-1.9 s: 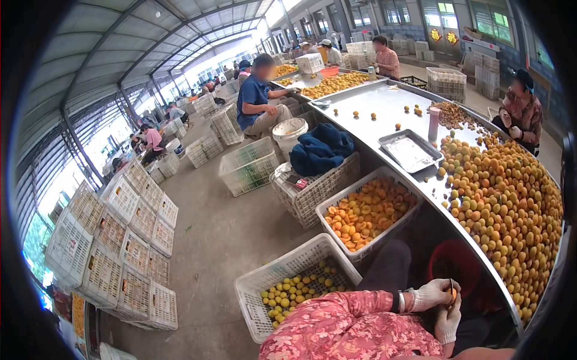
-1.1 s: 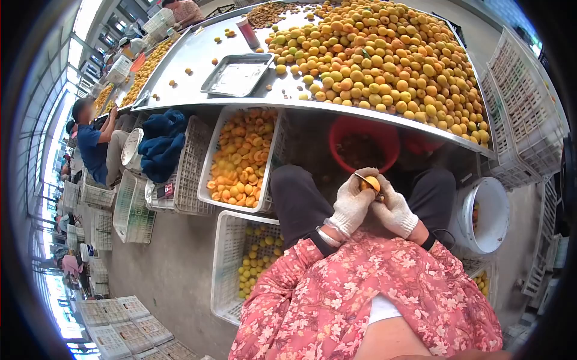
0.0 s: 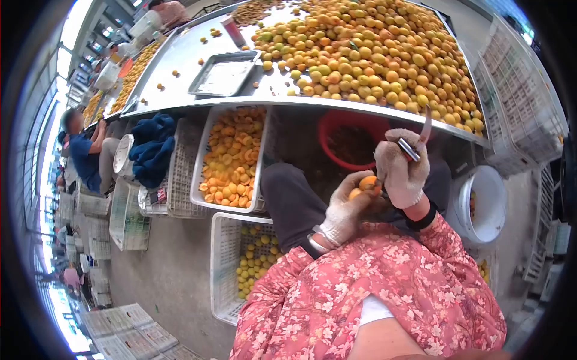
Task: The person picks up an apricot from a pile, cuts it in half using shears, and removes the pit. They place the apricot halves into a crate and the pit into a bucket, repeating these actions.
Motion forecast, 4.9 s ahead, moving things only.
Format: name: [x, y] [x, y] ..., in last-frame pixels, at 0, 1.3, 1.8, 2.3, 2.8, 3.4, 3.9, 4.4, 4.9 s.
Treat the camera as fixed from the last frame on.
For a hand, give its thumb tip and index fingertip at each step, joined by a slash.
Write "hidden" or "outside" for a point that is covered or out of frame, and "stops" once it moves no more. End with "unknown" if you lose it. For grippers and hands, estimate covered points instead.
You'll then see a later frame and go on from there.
red-handled curved pitting knife: [415, 146] [400, 140] [385, 148] [374, 174] [386, 154] [374, 150] [370, 156] [370, 151] [380, 114]
yellow-orange apricot: [367, 185] [377, 173] [364, 179] [230, 148] hidden hidden hidden hidden hidden
large orange apricot: hidden hidden hidden hidden hidden hidden [328, 67] [315, 47] [323, 104]
left hand: [370, 191]/[372, 175] [372, 164]/[378, 166] [358, 171]/[366, 168] [229, 150]/[231, 147] [297, 60]/[296, 57] [335, 55]/[330, 57] [324, 67]/[331, 62] [316, 51]/[314, 43] [315, 103]/[325, 93]
right hand: [389, 149]/[390, 135] [388, 146]/[387, 144] [369, 166]/[374, 159] [366, 181]/[369, 186] [380, 161]/[382, 164] [368, 153]/[373, 158] [365, 158]/[370, 163] [367, 156]/[369, 162] [378, 120]/[373, 127]

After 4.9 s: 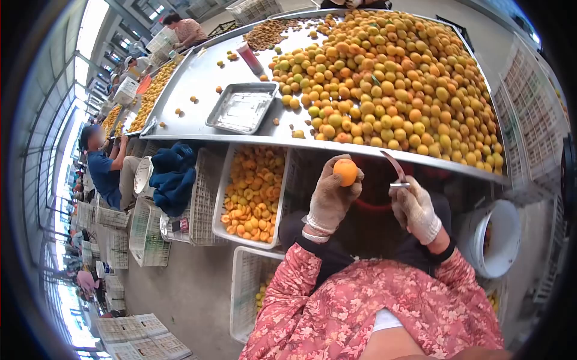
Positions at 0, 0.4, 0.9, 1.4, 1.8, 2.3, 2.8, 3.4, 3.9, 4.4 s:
red-handled curved pitting knife: [401, 183] [379, 220] [380, 236] [386, 236] [382, 238] [381, 241] [382, 242] [385, 242] [384, 235] [384, 229]
large orange apricot: [344, 172] [356, 226] [367, 240] [364, 229] [365, 228] [367, 232] [370, 234] [375, 232] [374, 226] [367, 220]
left hand: [336, 173]/[348, 156] [346, 223]/[359, 205] [358, 231]/[373, 225] [351, 224]/[367, 213] [364, 238]/[365, 206] [369, 238]/[373, 212] [350, 223]/[374, 210] [353, 224]/[388, 218] [361, 228]/[380, 209] [354, 219]/[378, 213]
right hand: [399, 189]/[394, 196] [375, 232]/[378, 223] [373, 250]/[380, 242] [387, 244]/[378, 259] [378, 252]/[383, 248] [372, 252]/[378, 245] [372, 252]/[378, 245] [378, 252]/[382, 242] [378, 248]/[377, 232] [379, 236]/[377, 233]

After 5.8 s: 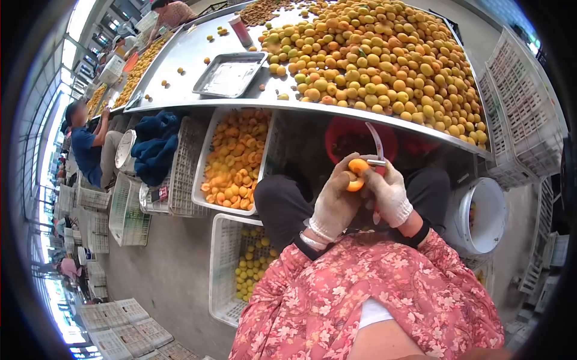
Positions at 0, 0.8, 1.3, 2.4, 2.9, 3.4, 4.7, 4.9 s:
red-handled curved pitting knife: [380, 162] [406, 146] [416, 151] [408, 153] [419, 148] [392, 158] [409, 147] [397, 153]
large orange apricot: [356, 175] [352, 181] [362, 190] hidden [382, 192] [375, 191] hidden hidden
left hand: [342, 173]/[357, 156] [349, 175]/[348, 158] [370, 195]/[362, 168] [381, 206]/[380, 191] [375, 172]/[383, 176] [371, 162]/[381, 171] [320, 73]/[306, 71] [323, 76]/[313, 73]
right hand: [362, 174]/[361, 163] [384, 154]/[384, 154] [384, 149]/[390, 141] [399, 140]/[394, 147] [418, 139]/[411, 139] [378, 167]/[376, 156] [402, 153]/[400, 159] [393, 159]/[393, 164]

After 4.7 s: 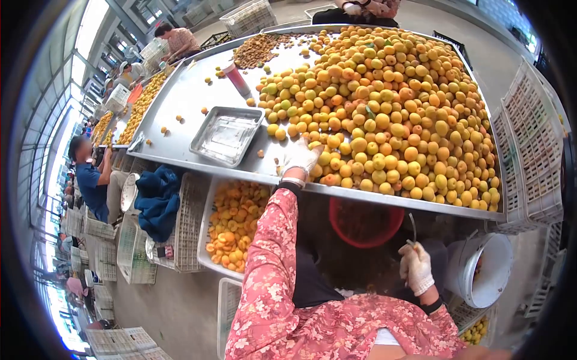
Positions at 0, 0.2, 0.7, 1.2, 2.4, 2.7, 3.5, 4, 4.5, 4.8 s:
red-handled curved pitting knife: [414, 240] [402, 242] [393, 242] [372, 289] [375, 299] [375, 300] [366, 297] [365, 294] [363, 290] [362, 269]
small reddish-orange apricot: hidden [317, 142] [348, 214] [362, 290] [356, 294] [354, 294] [354, 300] [352, 297] [354, 288] [348, 283]
left hand: [322, 147]/[306, 142] [325, 145]/[314, 140] [333, 200]/[354, 204] [350, 291]/[367, 276] [336, 290]/[365, 284] [339, 296]/[358, 279] [343, 303]/[365, 287] [339, 297]/[360, 279] [338, 285]/[360, 273] [348, 288]/[348, 273]
right hand: [406, 247]/[403, 252] [396, 250]/[396, 255] [389, 252]/[385, 256] [366, 298]/[371, 292] [369, 310]/[370, 309] [370, 310]/[370, 309] [358, 306]/[363, 299] [355, 302]/[359, 290] [355, 300]/[358, 290] [362, 283]/[362, 276]

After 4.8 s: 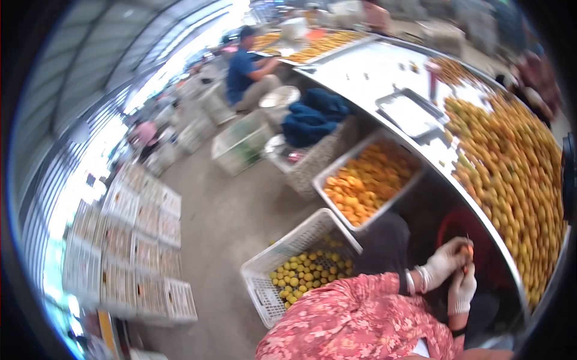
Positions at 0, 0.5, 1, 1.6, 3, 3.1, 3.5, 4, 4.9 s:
red-handled curved pitting knife: [467, 258] [453, 257] [446, 262] [456, 268] [502, 267] [502, 264] [508, 264] [497, 271] [501, 260]
small reddish-orange apricot: [467, 251] [451, 255] [446, 258] [453, 260] [454, 279] [457, 281] [465, 266] [405, 176] hidden
left hand: [467, 254]/[470, 245] [451, 262]/[456, 249] [444, 258]/[448, 251] [445, 262]/[453, 255] [457, 286]/[462, 274] [459, 285]/[465, 275] [471, 260]/[474, 261] [412, 175]/[409, 164] [482, 194]/[487, 191]
right hand: [459, 269]/[461, 265] [446, 271]/[461, 242] [436, 272]/[451, 245] [444, 275]/[458, 251] [492, 255]/[499, 247] [497, 254]/[498, 252] [507, 253]/[507, 252] [505, 259]/[500, 260] [503, 260]/[495, 260]

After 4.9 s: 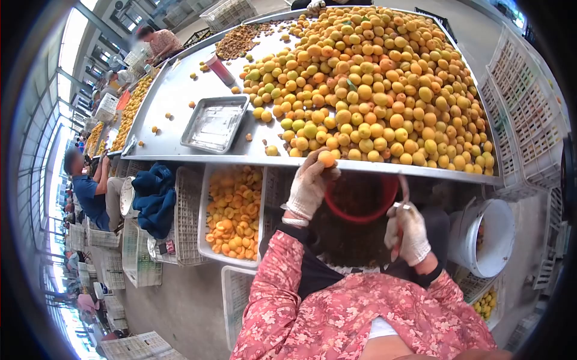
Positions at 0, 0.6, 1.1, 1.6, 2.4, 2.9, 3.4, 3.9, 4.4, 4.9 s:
red-handled curved pitting knife: [403, 206] [371, 246] [367, 260] [376, 246] [372, 260] [366, 258] [366, 257] [356, 250] [341, 243] [326, 243]
small orange apricot: [326, 159] [347, 251] [363, 267] [366, 249] [356, 254] [357, 254] [356, 250] [347, 243] [330, 248] [308, 261]
left hand: [319, 162]/[326, 150] [334, 242]/[356, 235] [355, 268]/[366, 259] [367, 257]/[366, 239] [353, 263]/[355, 243] [353, 261]/[366, 242] [338, 249]/[363, 236] [342, 244]/[351, 238] [321, 244]/[336, 244] [313, 259]/[316, 254]
right hand: [404, 206]/[394, 210] [365, 258]/[363, 254] [362, 274]/[363, 263] [371, 260]/[375, 251] [364, 270]/[368, 263] [358, 268]/[362, 255] [360, 264]/[363, 246] [352, 259]/[351, 242] [338, 255]/[332, 241] [328, 259]/[322, 254]

